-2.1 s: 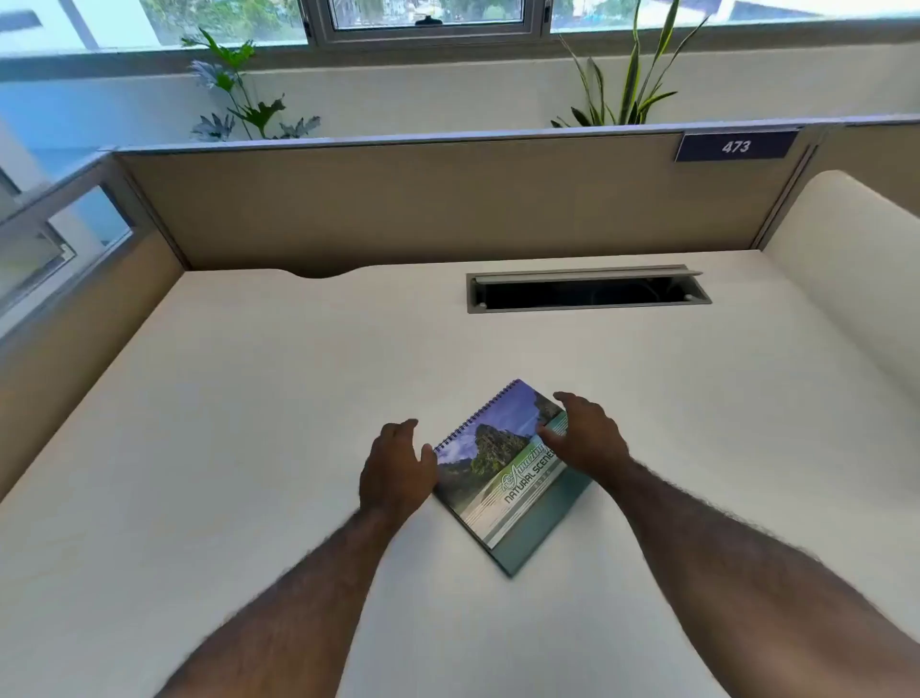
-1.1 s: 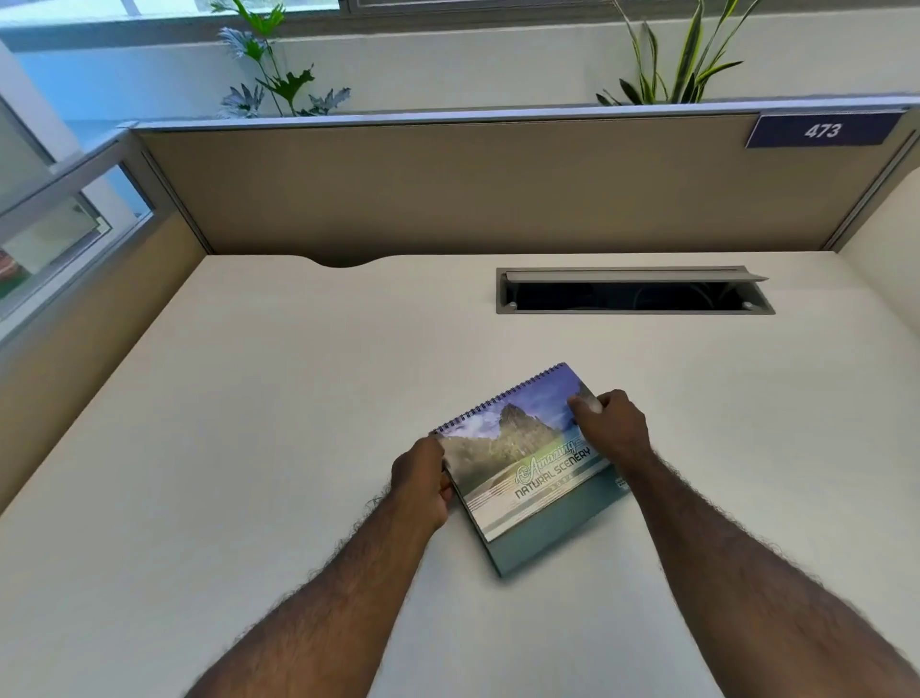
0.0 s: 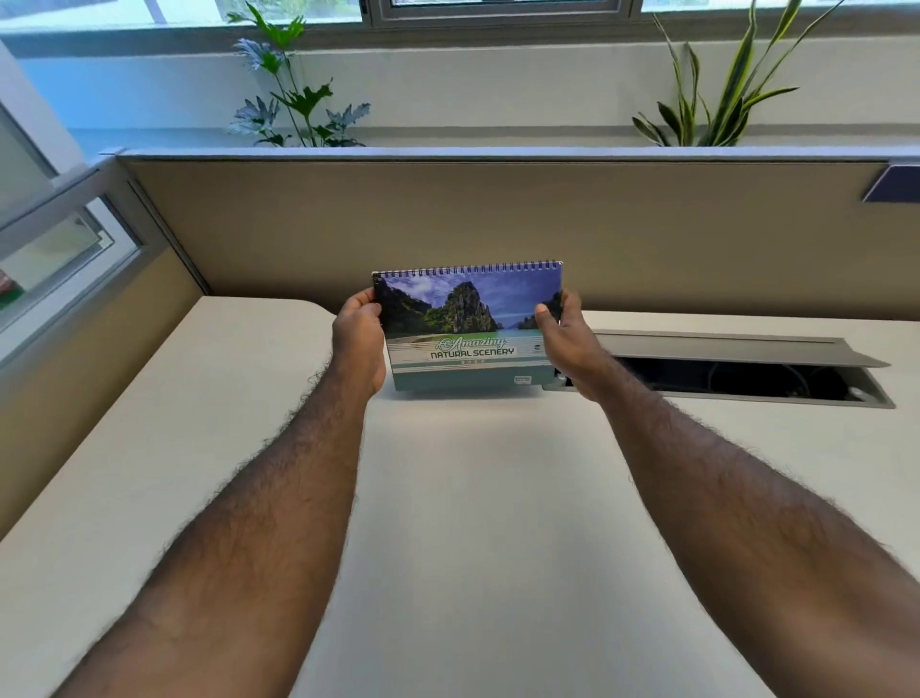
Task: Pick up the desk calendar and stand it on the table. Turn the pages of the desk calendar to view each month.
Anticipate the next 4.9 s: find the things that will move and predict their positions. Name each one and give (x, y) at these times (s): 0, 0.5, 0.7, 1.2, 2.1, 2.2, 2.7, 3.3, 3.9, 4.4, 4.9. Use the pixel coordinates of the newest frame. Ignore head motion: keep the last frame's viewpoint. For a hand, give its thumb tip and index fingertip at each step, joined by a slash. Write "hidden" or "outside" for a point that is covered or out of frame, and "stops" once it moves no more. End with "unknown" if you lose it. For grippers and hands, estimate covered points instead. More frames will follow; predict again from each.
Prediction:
left hand: (379, 314)/(388, 287) (380, 318)/(389, 298) (369, 308)/(383, 298) (384, 313)/(390, 308) stops
right hand: (540, 306)/(545, 294) (530, 336)/(549, 338) (534, 337)/(544, 354) (554, 306)/(554, 324) (533, 291)/(568, 266) (543, 309)/(571, 299) (545, 323)/(551, 340) (557, 205)/(521, 226) (534, 312)/(549, 308) (546, 317)/(549, 334) (547, 265)/(538, 278)

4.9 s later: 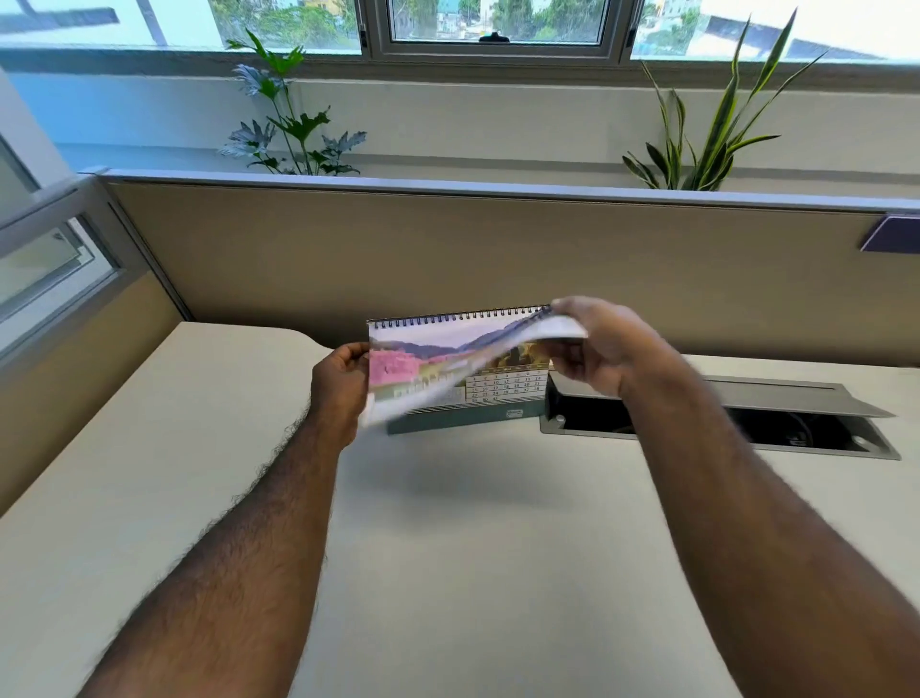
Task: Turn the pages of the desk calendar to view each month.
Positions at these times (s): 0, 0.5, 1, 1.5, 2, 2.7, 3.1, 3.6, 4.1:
right hand: (551, 307)/(542, 321) (515, 269)/(511, 292) (525, 381)/(533, 379) (536, 371)/(542, 390) (571, 278)/(542, 305) (541, 336)/(570, 331) (508, 382)/(542, 375) (543, 376)/(545, 390) (564, 341)/(549, 353)

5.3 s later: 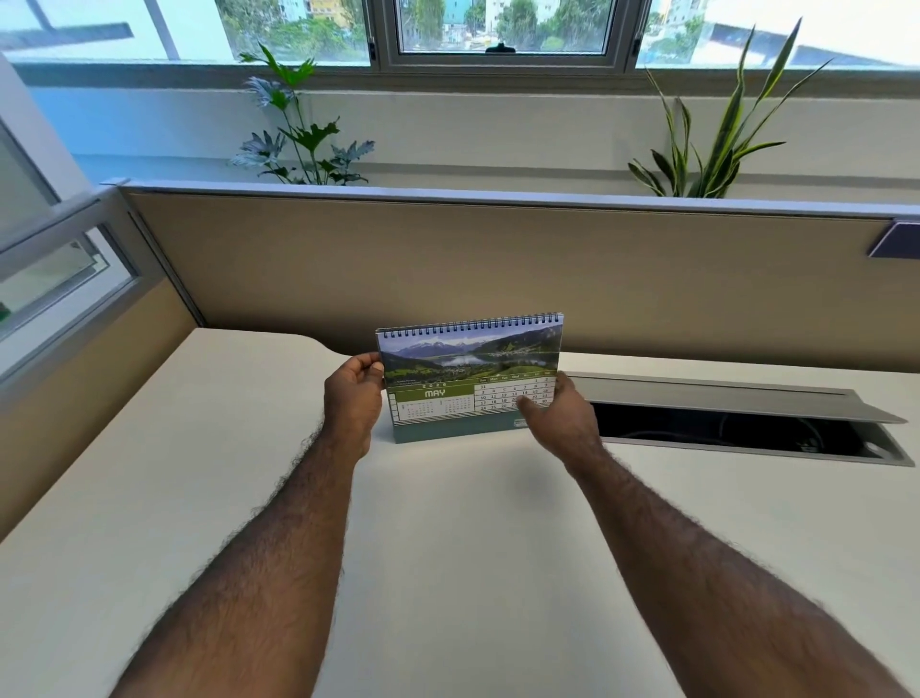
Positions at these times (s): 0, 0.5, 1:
right hand: (519, 395)/(536, 386) (555, 386)/(561, 400) (599, 247)/(539, 271)

